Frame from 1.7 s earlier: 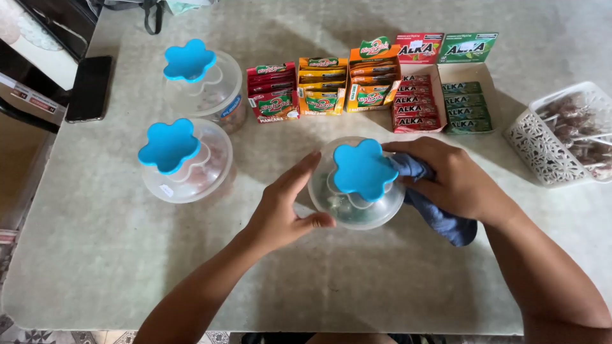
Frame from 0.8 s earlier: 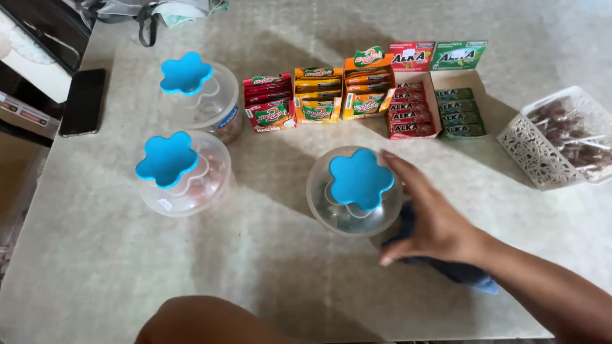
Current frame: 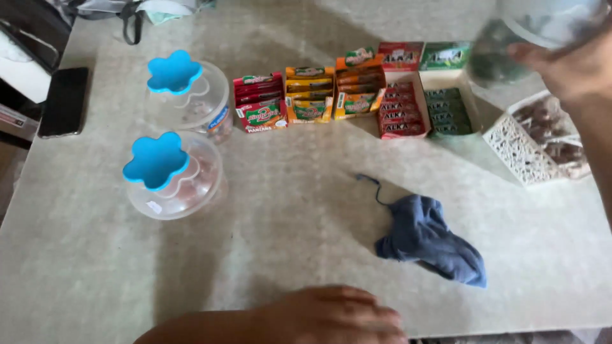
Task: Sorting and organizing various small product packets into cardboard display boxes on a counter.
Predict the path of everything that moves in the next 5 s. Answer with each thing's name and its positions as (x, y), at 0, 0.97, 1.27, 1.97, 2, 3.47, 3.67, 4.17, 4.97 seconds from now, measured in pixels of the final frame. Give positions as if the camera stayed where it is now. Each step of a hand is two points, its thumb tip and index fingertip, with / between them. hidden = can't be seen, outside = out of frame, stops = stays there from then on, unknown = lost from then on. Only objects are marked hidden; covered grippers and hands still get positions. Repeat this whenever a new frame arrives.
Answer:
clear jar of green candies with blue flower lid: (531, 36) (503, 64) stops
white basket of lollipops: (540, 141) hidden hidden (510, 148) stops
yellow-orange cardboard display box: (309, 96) (309, 96) (309, 96) (309, 96) (309, 96) (309, 96) (309, 96) (309, 102) (329, 179)
left hand: outside/(390, 336) (327, 289)/(333, 286) (328, 288)/(334, 285) (323, 285)/(330, 282) (323, 285)/(330, 281) (325, 280)/(331, 279) (324, 282)/(329, 279) (321, 283)/(327, 281) (328, 213)/(316, 177)

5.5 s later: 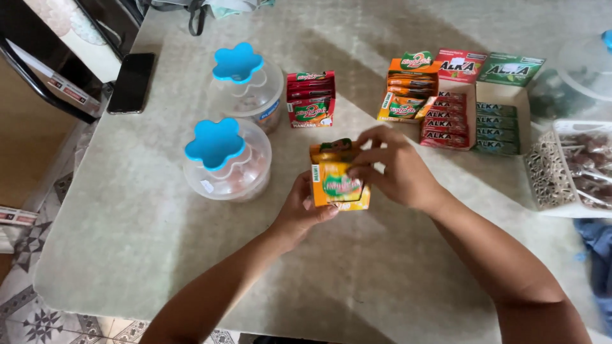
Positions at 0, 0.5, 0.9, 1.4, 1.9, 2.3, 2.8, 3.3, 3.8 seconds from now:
yellow-orange cardboard display box: (338, 177) (328, 174) (339, 182) (335, 180) (341, 182) (343, 190) (321, 177) (338, 193) (332, 177)
yellow drink mix packet: (339, 183) (388, 127) (368, 158) (368, 158) (368, 158) (368, 158) hidden hidden hidden
yellow drink mix packet: hidden hidden hidden (398, 122) (387, 159) (387, 159) (387, 159) (387, 159) hidden
yellow drink mix packet: hidden hidden hidden hidden hidden (347, 178) (368, 153) (359, 146) (359, 146)
yellow drink mix packet: hidden hidden hidden hidden hidden hidden hidden (346, 194) (403, 164)
left hand: (340, 211)/(325, 176) (321, 203)/(314, 173) (331, 213)/(320, 173) (329, 210)/(315, 173) (336, 215)/(320, 173) (338, 224)/(325, 177) (316, 204)/(302, 166) (341, 226)/(326, 177) (327, 206)/(313, 169)
right hand: (353, 173)/(358, 166) (407, 119)/(404, 116) (360, 158)/(359, 136) (410, 115)/(414, 115) (369, 157)/(367, 138) (357, 165)/(356, 152) (367, 144)/(367, 133) (345, 184)/(345, 160) (412, 149)/(400, 132)

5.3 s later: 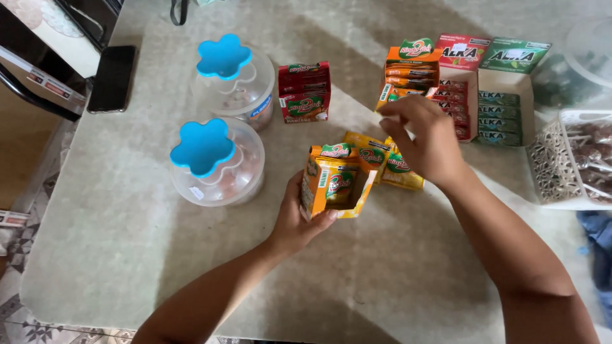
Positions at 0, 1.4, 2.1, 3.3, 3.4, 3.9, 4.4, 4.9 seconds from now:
blue cloth: (598, 247) (598, 247) (598, 247) (598, 247) (598, 247) (609, 256) (490, 242) (356, 236)
yellow-orange cardboard display box: (338, 182) (341, 201) (326, 178) (339, 185) (339, 185) (343, 188) (339, 191) (342, 211)
yellow drink mix packet: hidden (342, 182) (367, 145) (369, 153) stops
yellow drink mix packet: hidden hidden (328, 175) (414, 181) (417, 218) stops
left hand: (335, 215)/(314, 169) (347, 235)/(328, 177) (324, 210)/(301, 167) (334, 220)/(312, 172) (334, 222)/(313, 173) (341, 225)/(320, 177) (340, 222)/(313, 183) (340, 229)/(326, 201)
right hand: (380, 131)/(375, 113) (343, 191)/(342, 168) (372, 133)/(370, 126) (415, 149)/(414, 135) (415, 153)/(414, 137) (574, 260)/(594, 231) (528, 282)/(483, 248) (353, 235)/(353, 234)

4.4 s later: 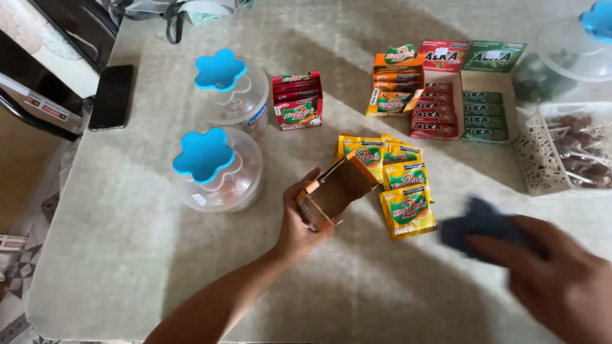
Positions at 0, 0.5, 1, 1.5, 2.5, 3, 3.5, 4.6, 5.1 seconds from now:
blue cloth: (483, 232) (355, 233) (438, 277) (582, 237) stops
yellow-orange cardboard display box: (337, 193) (341, 211) (336, 199) (338, 189) (347, 192) (359, 202) (352, 203) stops
yellow drink mix packet: (406, 177) (406, 177) (406, 177) (406, 177) (406, 177) (406, 177) (406, 177) (445, 126) (362, 203)
yellow drink mix packet: (408, 210) (408, 210) (408, 210) (408, 210) (465, 150) (454, 143) (361, 196) (368, 204) hidden
left hand: (339, 223)/(311, 187) (339, 230)/(325, 202) (340, 220)/(308, 189) (340, 222)/(319, 184) (339, 230)/(330, 191) (346, 235)/(335, 185) (340, 227)/(342, 190) stops
right hand: (524, 270)/(478, 239) (352, 235)/(353, 234) (467, 280)/(430, 261) (522, 264)/(531, 219) (470, 154)/(456, 137) (439, 154)/(449, 118) (381, 172)/(384, 129) (424, 135)/(423, 114) (388, 174)/(381, 146)

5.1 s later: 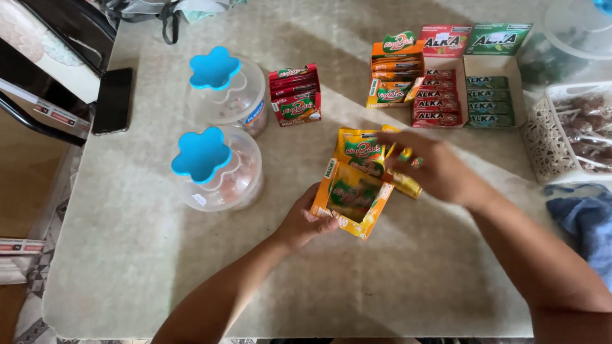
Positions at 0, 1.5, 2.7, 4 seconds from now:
yellow-orange cardboard display box: (352, 198) (356, 202) (354, 200) (329, 188)
yellow drink mix packet: (400, 143) (400, 143) (445, 93) (332, 186)
yellow drink mix packet: (404, 172) (368, 169) (354, 197) hidden
left hand: (339, 224)/(341, 184) (339, 229)/(340, 188) (335, 226)/(341, 193) (320, 212)/(318, 175)
right hand: (385, 164)/(378, 135) (375, 179)/(373, 127) (457, 94)/(438, 81) (368, 174)/(375, 123)

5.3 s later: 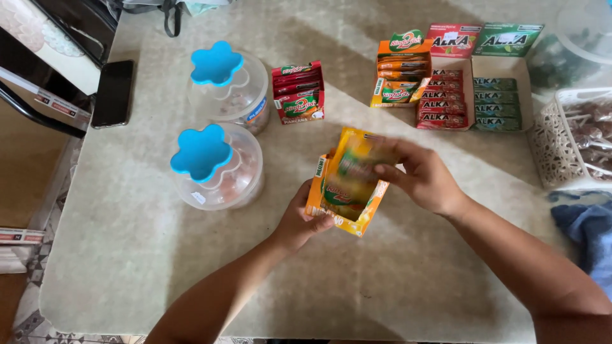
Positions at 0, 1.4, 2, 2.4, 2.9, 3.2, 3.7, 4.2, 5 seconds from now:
yellow-orange cardboard display box: (346, 196) (350, 194) (346, 195) (340, 190) (342, 189) (348, 190) (346, 192) (327, 177) (336, 189)
yellow drink mix packet: hidden hidden hidden hidden (367, 150) (367, 150) (367, 150) (369, 156) (399, 108)
yellow drink mix packet: hidden (359, 147) (359, 147) (357, 145) (387, 130) (403, 104) (347, 185) (327, 175) (335, 190)
yellow drink mix packet: hidden (400, 102) (346, 190) (341, 188) (342, 188) (348, 189) hidden hidden hidden
yellow drink mix packet: (354, 167) (350, 191) hidden hidden hidden hidden hidden hidden hidden
left hand: (333, 220)/(331, 180) (336, 223)/(332, 182) (334, 221)/(329, 183) (330, 218)/(329, 181) (329, 217)/(328, 179) (334, 220)/(329, 181) (337, 222)/(331, 180) (324, 207)/(316, 173) (325, 211)/(324, 179)
right hand: (374, 168)/(371, 139) (414, 120)/(414, 89) (373, 170)/(366, 158) (367, 170)/(370, 129) (397, 129)/(402, 115) (426, 109)/(426, 78) (365, 178)/(355, 155) (360, 180)/(371, 135) (408, 118)/(405, 93)

